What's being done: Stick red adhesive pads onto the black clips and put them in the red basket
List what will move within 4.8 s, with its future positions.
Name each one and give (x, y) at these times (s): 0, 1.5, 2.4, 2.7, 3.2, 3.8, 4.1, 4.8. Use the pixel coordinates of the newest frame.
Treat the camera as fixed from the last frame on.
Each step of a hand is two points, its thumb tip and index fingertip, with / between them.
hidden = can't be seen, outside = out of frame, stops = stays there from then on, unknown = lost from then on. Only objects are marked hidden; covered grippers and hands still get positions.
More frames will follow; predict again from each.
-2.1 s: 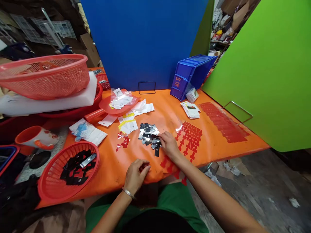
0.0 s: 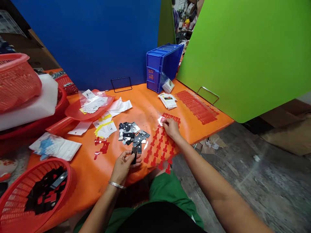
black clip: (134, 155) (160, 126) (146, 147) (141, 154) stops
red adhesive pad: hidden (167, 127) (153, 143) (142, 155) stops
left hand: (137, 153)/(134, 153) (164, 124)/(161, 125) (149, 151)/(146, 146) (144, 160)/(142, 153) stops
right hand: (166, 124)/(163, 124) (171, 127)/(168, 127) (152, 145)/(157, 142) (143, 154)/(146, 152) (141, 156)/(144, 155) stops

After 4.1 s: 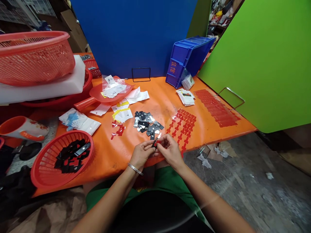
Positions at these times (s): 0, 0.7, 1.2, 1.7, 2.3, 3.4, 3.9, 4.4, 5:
black clip: (155, 142) (155, 142) (154, 143) (157, 141) (158, 143) (85, 147) hidden hidden hidden
black clip: hidden hidden hidden hidden hidden hidden (136, 121) (134, 125) (134, 147)
left hand: (159, 148)/(157, 142) (159, 148)/(157, 141) (158, 144)/(155, 141) (158, 143)/(156, 141) (159, 145)/(158, 143) (97, 138)/(95, 135) (138, 122)/(136, 121) (133, 128)/(132, 127) (137, 147)/(138, 146)

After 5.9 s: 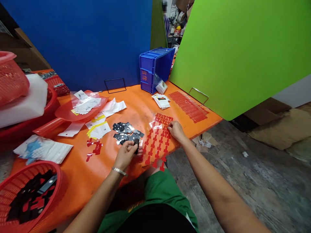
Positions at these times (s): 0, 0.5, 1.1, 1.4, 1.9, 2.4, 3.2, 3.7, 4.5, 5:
black clip: (136, 146) (158, 125) (161, 125) (161, 125) (160, 126) (161, 126) (155, 132) (135, 157) stops
red adhesive pad: hidden hidden hidden hidden hidden (167, 128) (163, 131) (136, 156) stops
left hand: (137, 145)/(132, 146) (161, 125)/(160, 126) (164, 125)/(161, 125) (163, 126)/(161, 125) (163, 126)/(162, 125) (164, 125)/(162, 125) (158, 132)/(157, 131) (139, 163)/(137, 154) (138, 164)/(138, 154) (138, 160)/(138, 154)
right hand: (169, 127)/(168, 128) (169, 127)/(168, 128) (170, 127)/(168, 128) (170, 127)/(169, 128) (170, 126)/(168, 125) (170, 128)/(168, 127) (163, 130)/(166, 130) (138, 156)/(139, 155) (137, 158)/(138, 157) (138, 158)/(137, 157)

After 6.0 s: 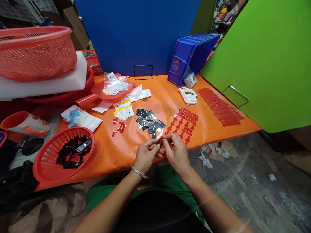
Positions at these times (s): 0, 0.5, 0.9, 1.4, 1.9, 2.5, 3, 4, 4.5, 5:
black clip: (161, 142) (161, 142) (160, 141) (158, 143) (81, 146) hidden hidden hidden hidden hidden
black clip: hidden hidden hidden hidden hidden (151, 128) (143, 137) (181, 126) (183, 125) (173, 132)
left hand: (164, 144)/(163, 141) (164, 144)/(164, 141) (164, 143)/(163, 139) (162, 147)/(163, 141) (79, 136)/(78, 133) (138, 135)/(138, 135) (146, 135)/(145, 134) (184, 126)/(182, 124) (187, 125)/(184, 123) (177, 131)/(174, 131)
right hand: (166, 139)/(164, 141) (165, 139)/(164, 140) (164, 138)/(171, 126) (159, 137)/(159, 142) (159, 137)/(158, 139) (150, 123)/(149, 127) (154, 140)/(152, 142) (190, 129)/(189, 129) (193, 128)/(191, 129) (192, 127)/(193, 128)

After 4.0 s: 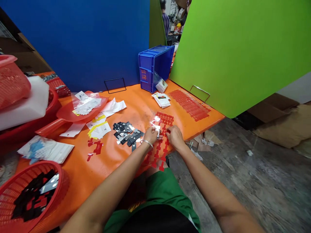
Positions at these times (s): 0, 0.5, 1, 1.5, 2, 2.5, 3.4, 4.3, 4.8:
black clip: (157, 132) (160, 130) (150, 140) (151, 145) (137, 161) (133, 162) (133, 163) (131, 161) (134, 162)
red adhesive pad: hidden (167, 132) (167, 131) (169, 131) (140, 159) (135, 163) (134, 164) (132, 161) (135, 160)
left hand: (160, 131)/(158, 130) (163, 129)/(159, 128) (154, 138)/(151, 139) (155, 147)/(152, 145) (138, 166)/(138, 158) (137, 168)/(136, 159) (137, 168)/(137, 160) (134, 163)/(134, 158) (136, 164)/(136, 158)
right hand: (167, 132)/(166, 132) (169, 131)/(168, 132) (168, 130)/(169, 130) (168, 130)/(172, 129) (141, 157)/(144, 156) (136, 163)/(139, 161) (135, 163)/(138, 161) (137, 163)/(133, 163) (137, 157)/(138, 159)

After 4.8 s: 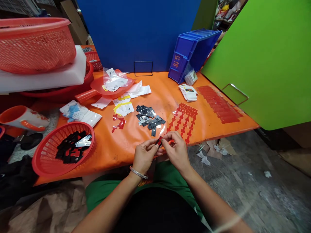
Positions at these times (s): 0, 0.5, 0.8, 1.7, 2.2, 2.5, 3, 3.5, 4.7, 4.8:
black clip: (159, 142) (159, 143) (159, 144) (79, 142) hidden hidden hidden hidden hidden hidden
black clip: hidden hidden hidden (153, 132) (146, 132) (147, 135) (152, 139) (156, 132) (176, 105) (177, 104)
clear sheet of red adhesive pads: (182, 124) (182, 124) (182, 124) (182, 124) (182, 124) (182, 124) (182, 124) hidden (177, 129) (178, 128)
left hand: (162, 144)/(160, 140) (163, 145)/(161, 140) (162, 145)/(160, 141) (87, 134)/(88, 130) (142, 138)/(142, 130) (145, 137)/(144, 136) (154, 140)/(151, 142) (161, 130)/(155, 131) (179, 103)/(178, 104) (179, 102)/(179, 103)
right hand: (163, 138)/(164, 141) (162, 138)/(164, 140) (161, 139)/(168, 132) (155, 124)/(153, 126) (149, 129)/(147, 132) (155, 128)/(154, 133) (166, 127)/(164, 130) unknown

